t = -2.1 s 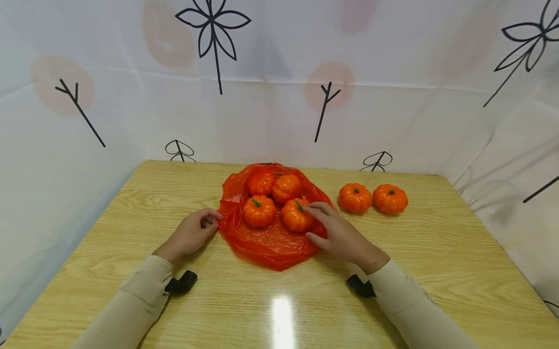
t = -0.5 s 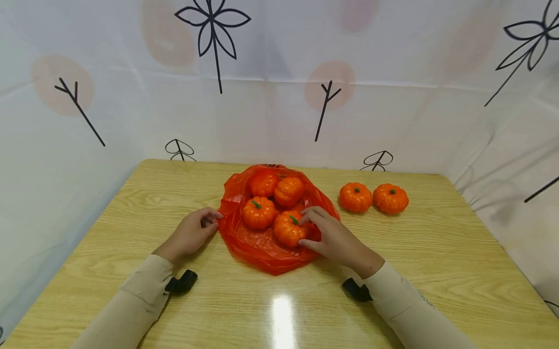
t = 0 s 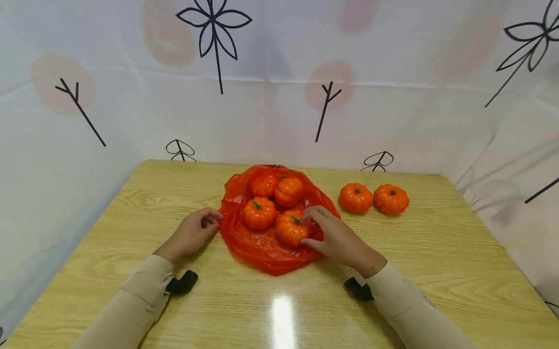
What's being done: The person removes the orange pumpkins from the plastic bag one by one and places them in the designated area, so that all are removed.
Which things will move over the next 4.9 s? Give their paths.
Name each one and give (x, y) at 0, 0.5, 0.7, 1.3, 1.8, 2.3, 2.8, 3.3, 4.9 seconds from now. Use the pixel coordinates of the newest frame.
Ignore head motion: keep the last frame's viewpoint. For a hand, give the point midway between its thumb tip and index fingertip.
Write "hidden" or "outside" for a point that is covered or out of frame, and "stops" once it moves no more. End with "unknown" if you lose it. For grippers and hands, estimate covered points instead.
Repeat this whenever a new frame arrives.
small orange pumpkin: (293, 228) (295, 229) (296, 229) (297, 229) (308, 223) (324, 218) (343, 210) (353, 213) (360, 210)
right hand: (309, 234) (307, 230) (306, 232) (308, 235) (321, 227) (337, 221) (355, 217) (364, 217) (371, 212)

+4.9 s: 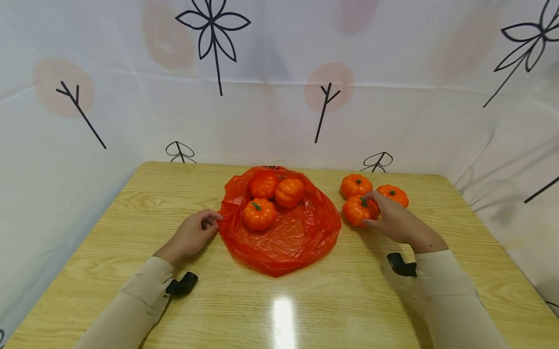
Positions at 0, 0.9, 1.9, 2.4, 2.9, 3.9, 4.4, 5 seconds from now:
right hand: (371, 213) (370, 211) (347, 198) (322, 208) (304, 214) (277, 215) (266, 215) (265, 218)

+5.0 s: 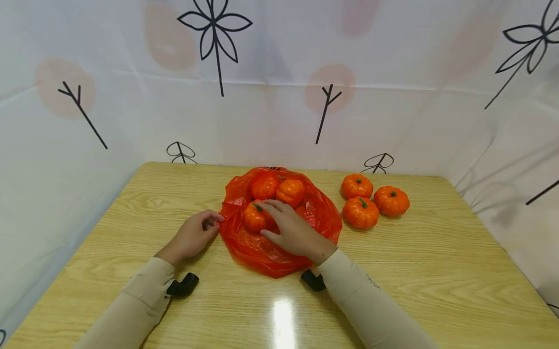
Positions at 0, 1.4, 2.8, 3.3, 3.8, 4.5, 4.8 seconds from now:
small orange pumpkin: (258, 216) (260, 227) (281, 228) (293, 230) (303, 223) (327, 212) (338, 205)
right hand: (266, 219) (266, 233) (290, 235) (302, 236) (312, 231) (338, 217) (349, 211)

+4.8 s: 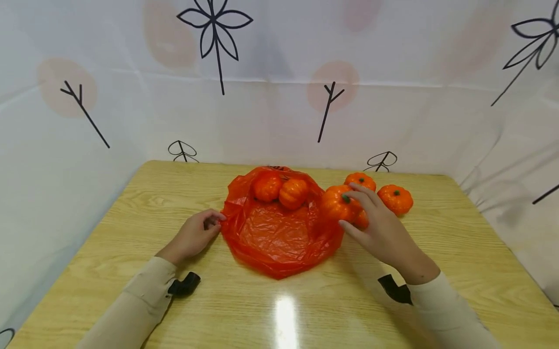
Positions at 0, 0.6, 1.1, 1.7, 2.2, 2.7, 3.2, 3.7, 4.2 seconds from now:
small orange pumpkin: (340, 205) (363, 194) (383, 194) (395, 198) (394, 200) (395, 199) (396, 201) stops
small orange pumpkin: (395, 200) (395, 200) hidden hidden hidden hidden (392, 189) stops
right hand: (351, 211) (374, 199) (394, 193) (408, 195) (406, 199) (407, 199) (404, 200) (404, 203) (402, 205)

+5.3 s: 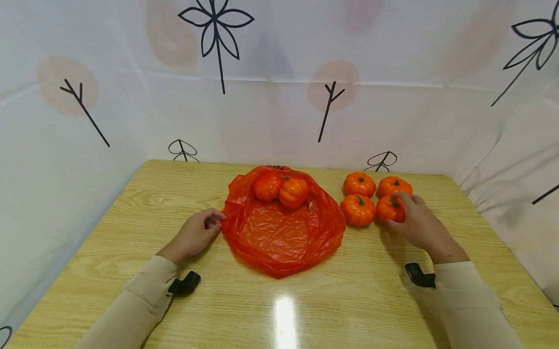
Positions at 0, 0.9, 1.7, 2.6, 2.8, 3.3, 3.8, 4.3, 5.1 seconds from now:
right hand: (400, 210) (397, 208) (387, 190) (332, 197) (324, 196) (307, 194) (300, 195) stops

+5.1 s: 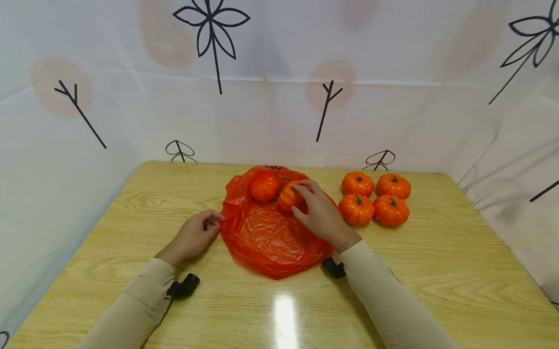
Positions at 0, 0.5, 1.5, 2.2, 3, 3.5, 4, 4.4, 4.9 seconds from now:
small orange pumpkin: (293, 196) (293, 197) (289, 203) (289, 203) (289, 204) (290, 204) (290, 204) (289, 206) (287, 209)

